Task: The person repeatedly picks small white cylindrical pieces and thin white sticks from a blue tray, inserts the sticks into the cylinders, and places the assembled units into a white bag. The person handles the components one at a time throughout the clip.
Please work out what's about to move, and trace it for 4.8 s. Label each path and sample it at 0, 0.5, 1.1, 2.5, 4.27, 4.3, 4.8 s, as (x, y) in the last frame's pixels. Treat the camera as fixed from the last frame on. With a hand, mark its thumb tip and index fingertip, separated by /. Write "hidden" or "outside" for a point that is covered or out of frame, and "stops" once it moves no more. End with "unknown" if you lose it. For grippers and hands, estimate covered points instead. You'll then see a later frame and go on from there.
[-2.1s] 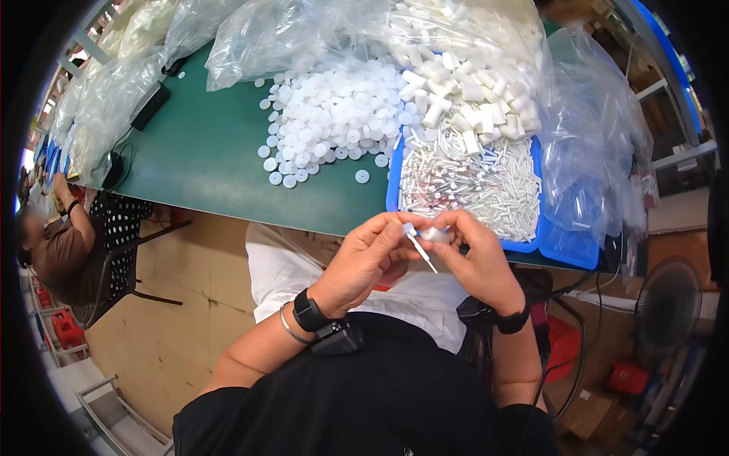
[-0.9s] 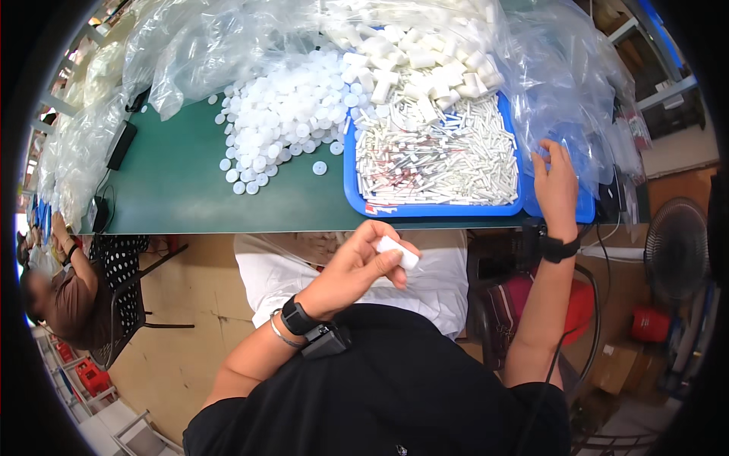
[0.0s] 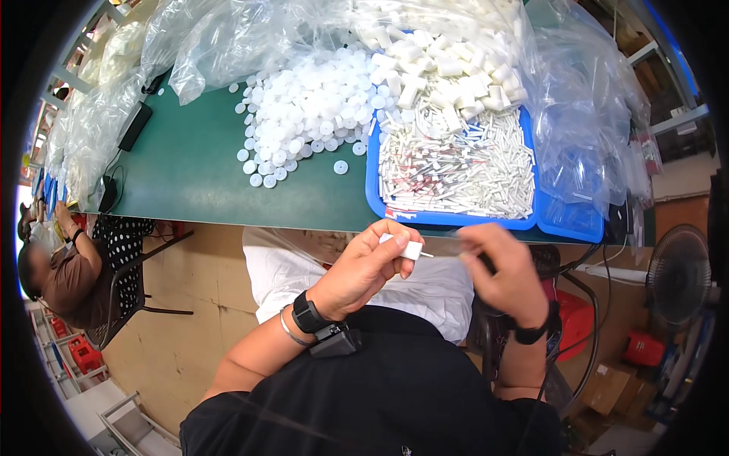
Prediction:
white plastic cylinder: (403, 246) (392, 244) (398, 249) (381, 264) hidden hidden hidden
clear plastic tube: (458, 238) (421, 247) hidden hidden hidden hidden hidden
left hand: (403, 233)/(413, 240) (404, 247)/(408, 234) (382, 229)/(416, 215) (369, 242)/(399, 237) (351, 248)/(360, 248) (351, 247)/(361, 247) (363, 236)/(378, 244)
right hand: (468, 259)/(466, 237) (419, 260)/(422, 241) (398, 259)/(404, 236) (380, 264)/(373, 272) (523, 109)/(525, 109) (524, 109)/(526, 110) (512, 154)/(511, 156)

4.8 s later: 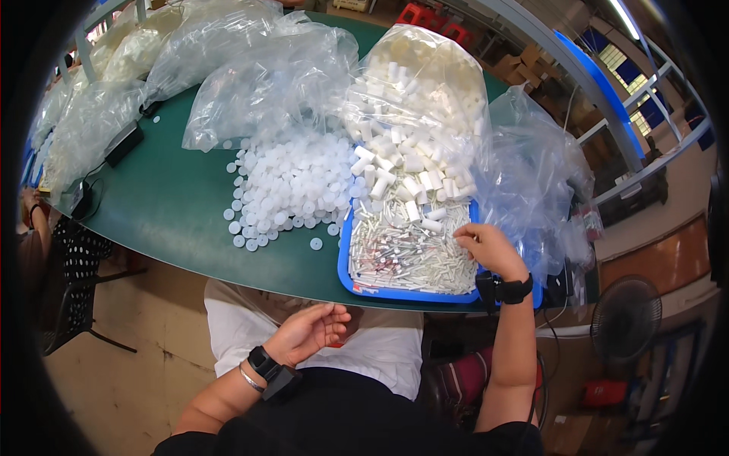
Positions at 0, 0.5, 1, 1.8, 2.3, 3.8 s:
translucent round disc: (317, 244) (331, 263) (348, 285) (358, 304) (358, 297) hidden
thin white stick: hidden (460, 230) (378, 293) (366, 306) (365, 300) hidden
left hand: (328, 304)/(340, 313) (319, 257)/(323, 241) (339, 283)/(354, 273) (348, 299)/(363, 294) (350, 296)/(364, 293) (365, 309)/(377, 310)
right hand: (460, 240)/(459, 241) (456, 234)/(457, 228) (391, 301)/(393, 294) (374, 309)/(376, 305) (370, 300)/(364, 306) (383, 324)/(379, 318)

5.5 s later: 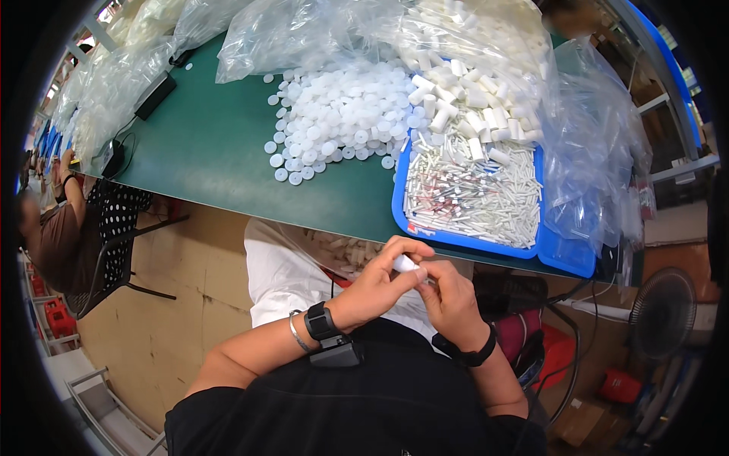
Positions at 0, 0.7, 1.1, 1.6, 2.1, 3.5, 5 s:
white plastic cylinder: (406, 264) (414, 271) (409, 274) (399, 268) (396, 261) (372, 274) hidden
clear plastic tube: (426, 278) hidden hidden hidden hidden (387, 288) hidden
left hand: (419, 269)/(428, 251) (411, 257)/(430, 241) (401, 256)/(427, 243) (389, 246)/(416, 238) (376, 240)/(413, 237) (357, 248)/(373, 263) (388, 177)/(393, 161)
right hand: (419, 282)/(426, 265) (406, 282)/(414, 262) (408, 280)/(412, 266) (397, 275)/(401, 261) (393, 267)/(398, 258) (383, 283)/(374, 269) (491, 201)/(492, 197)

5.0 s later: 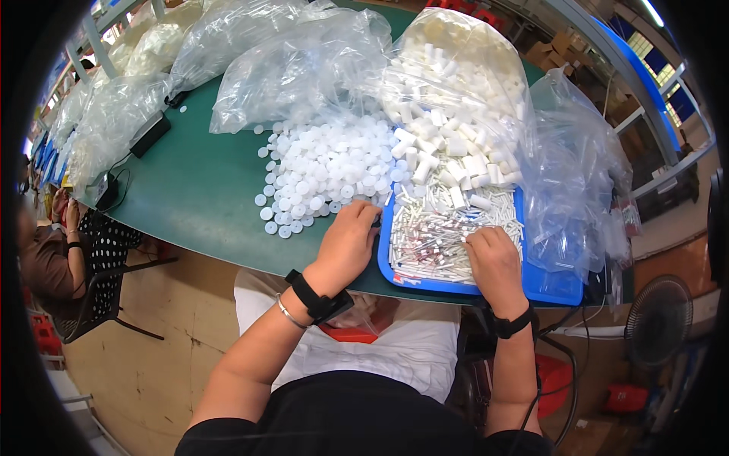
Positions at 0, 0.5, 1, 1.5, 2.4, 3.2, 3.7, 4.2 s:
translucent round disc: hidden (382, 261) (390, 301) (391, 299) (388, 296) (390, 301) (387, 293) (378, 281)
thin white stick: hidden (487, 250) (429, 289) (427, 289) (403, 305) (397, 304) (402, 309) (398, 290)
left hand: (374, 229)/(379, 213) (373, 253)/(387, 251) (379, 299)/(396, 287) (379, 292)/(401, 295) (380, 292)/(396, 286) (383, 301)/(400, 295) (378, 286)/(393, 287) (370, 279)/(383, 270)
right hand: (474, 246)/(474, 242) (472, 260)/(476, 255) (410, 302)/(415, 294) (408, 300)/(414, 293) (404, 314)/(404, 289) (398, 307)/(399, 312) (451, 270)/(450, 262) (448, 287)/(448, 281)

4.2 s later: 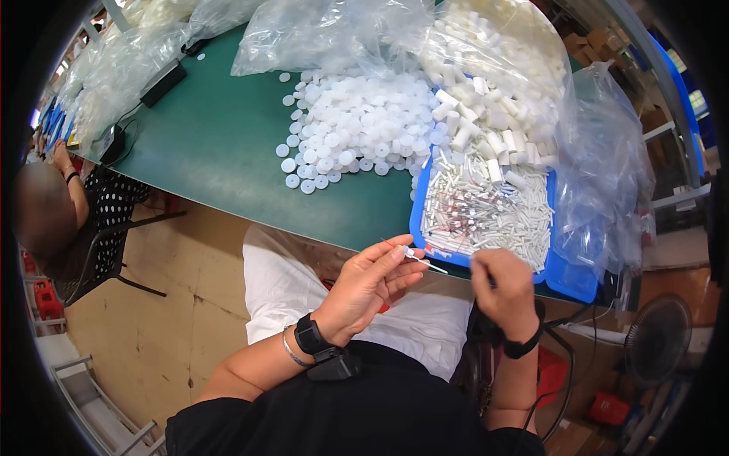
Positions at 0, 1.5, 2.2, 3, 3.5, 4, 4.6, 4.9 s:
translucent round disc: (406, 251) (427, 252) hidden hidden hidden hidden hidden hidden
thin white stick: (425, 262) (442, 267) (449, 285) (456, 305) hidden hidden hidden hidden
white plastic cylinder: (516, 180) (530, 214) (432, 290) (436, 294) (416, 277) (414, 293) (402, 298) (397, 295)
clear plastic tube: hidden hidden hidden (572, 269) (444, 287) hidden hidden hidden
left hand: (398, 247)/(410, 239) (417, 244)/(439, 242) (422, 279)/(436, 266) (440, 292)/(449, 289) (423, 272)/(428, 273) (428, 299)/(446, 272) (396, 276)/(420, 263) (378, 274)/(411, 270)
right hand: (477, 265)/(478, 259) (511, 218)/(515, 213) (447, 293)/(451, 282) (559, 275)/(570, 268) (438, 299)/(446, 279) (417, 302)/(420, 287) (398, 300)/(404, 287) (393, 300)/(397, 284)

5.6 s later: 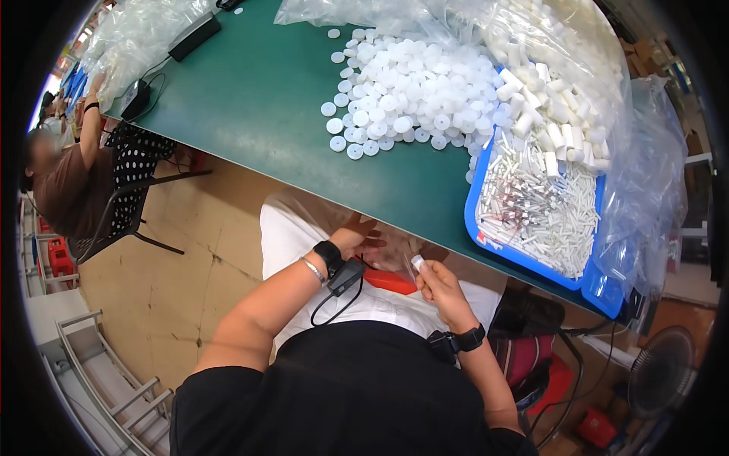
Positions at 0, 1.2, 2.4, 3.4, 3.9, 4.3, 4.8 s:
translucent round disc: hidden (370, 149) (437, 270) (436, 268) (436, 267) (442, 273) (446, 276)
thin white stick: hidden (525, 238) (455, 284) (453, 279) stops
left hand: (374, 217)/(377, 219) (367, 176)/(373, 154) (428, 256)/(448, 261) (432, 257)/(447, 258) (431, 256)/(446, 258) (436, 264)/(448, 261) (436, 270)/(451, 273)
right hand: (424, 264)/(415, 269) (526, 253)/(531, 241) (458, 289)/(462, 282) (461, 284)/(465, 281) (461, 283)/(463, 275) (454, 287)/(458, 279) (451, 281)/(450, 281)

